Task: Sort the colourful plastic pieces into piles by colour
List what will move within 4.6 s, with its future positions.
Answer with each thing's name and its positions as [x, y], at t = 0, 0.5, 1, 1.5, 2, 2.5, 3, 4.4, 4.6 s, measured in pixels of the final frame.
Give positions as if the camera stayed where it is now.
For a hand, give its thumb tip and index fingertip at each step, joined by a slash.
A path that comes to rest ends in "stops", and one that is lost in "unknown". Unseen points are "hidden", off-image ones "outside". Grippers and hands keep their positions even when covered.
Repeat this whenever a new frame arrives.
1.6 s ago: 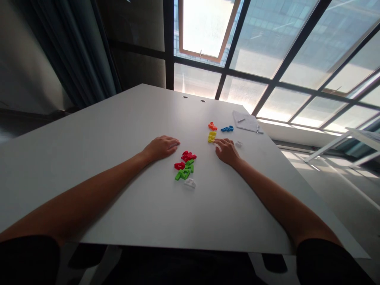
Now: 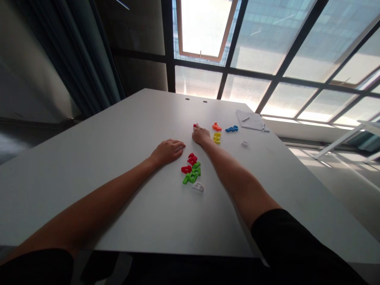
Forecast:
red plastic piece: [192, 156] [192, 156] [192, 156] [193, 142] [196, 126] stops
red plastic piece: [192, 161] [192, 161] [192, 161] [192, 161] [192, 161] [192, 161] [192, 161] [196, 127] [196, 127]
left hand: [182, 150]/[186, 148] [183, 150]/[186, 148] [183, 154]/[192, 155] [188, 147]/[194, 141] [193, 132]/[195, 127] [190, 132]/[191, 121] [185, 156]/[193, 159] [194, 132]/[198, 127] [193, 132]/[198, 129]
right hand: [195, 132]/[194, 129] [196, 132]/[194, 128] [214, 162]/[205, 159] stops

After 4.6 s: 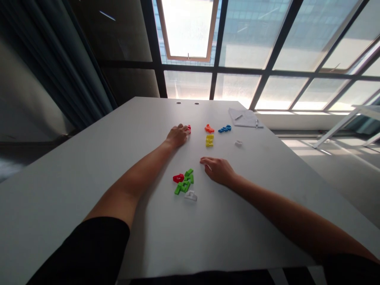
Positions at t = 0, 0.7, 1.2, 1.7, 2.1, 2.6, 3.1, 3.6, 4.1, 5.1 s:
red plastic piece: [178, 178] [178, 178] [179, 171] [185, 139] [188, 133] stops
green plastic piece: [189, 173] [189, 173] [189, 173] [189, 173] [189, 173] [189, 173] [189, 173] [185, 155] [185, 142] [190, 142]
left hand: [186, 136]/[191, 133] [182, 159]/[185, 158] [180, 170]/[181, 170] [186, 138]/[187, 140] [185, 134]/[190, 135] [181, 147]/[185, 147] [180, 163]/[188, 167] [184, 157]/[188, 155] [184, 142]/[189, 140] [188, 180]/[191, 180]

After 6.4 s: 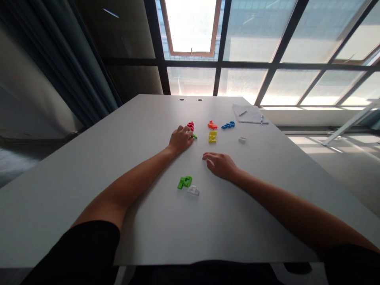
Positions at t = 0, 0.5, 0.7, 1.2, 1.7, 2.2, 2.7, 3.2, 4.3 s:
green plastic piece: [188, 182] [188, 182] [188, 182] [188, 182] [188, 181] [188, 154] [186, 141] stops
green plastic piece: [181, 183] [181, 183] [181, 183] [181, 183] [181, 183] [184, 161] [182, 159] stops
left hand: [192, 138]/[192, 137] [191, 138]/[191, 137] [190, 138]/[191, 136] [189, 141]/[193, 135] [189, 181]/[194, 175] [188, 156]/[189, 152] [189, 144]/[187, 141] [186, 144]/[188, 140] [180, 158]/[183, 157]

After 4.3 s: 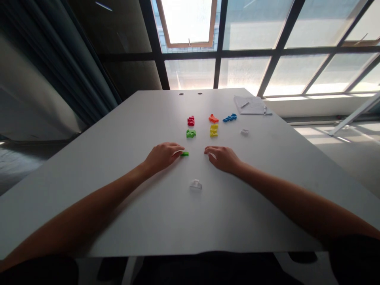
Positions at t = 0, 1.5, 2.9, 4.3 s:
green plastic piece: [185, 154] [191, 138] stops
white plastic piece: [196, 185] [196, 185] [241, 136] [241, 136]
left hand: [182, 154]/[184, 153] [187, 146]/[193, 143] [175, 154]/[179, 153] [199, 180]/[201, 155]
right hand: [209, 156]/[204, 155] [210, 156]/[203, 155] [243, 135]/[241, 134] [208, 183]/[206, 159]

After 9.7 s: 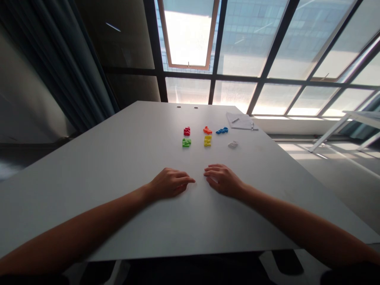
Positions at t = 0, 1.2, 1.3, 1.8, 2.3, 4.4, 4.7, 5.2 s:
bunch of yellow plastic pieces: [207, 141] [207, 141] [207, 141] [207, 141] [207, 141] [201, 169] stops
bunch of orange plastic pieces: [207, 131] [207, 131] [207, 131] [207, 131] [207, 131] hidden [198, 157] [198, 157]
bunch of blue plastic pieces: [222, 131] [222, 131] [222, 131] [222, 131] [219, 131] [200, 143] stops
left hand: [186, 182]/[194, 183] [183, 157]/[188, 153] [188, 155]/[192, 145] [198, 138]/[192, 126] [201, 132]/[193, 126] unknown
right hand: [207, 178]/[200, 177] [228, 143]/[234, 133] [225, 143]/[231, 133] [218, 133]/[223, 127] [212, 131]/[216, 129] [197, 146]/[197, 152] [198, 146]/[196, 148] [203, 145]/[201, 142]

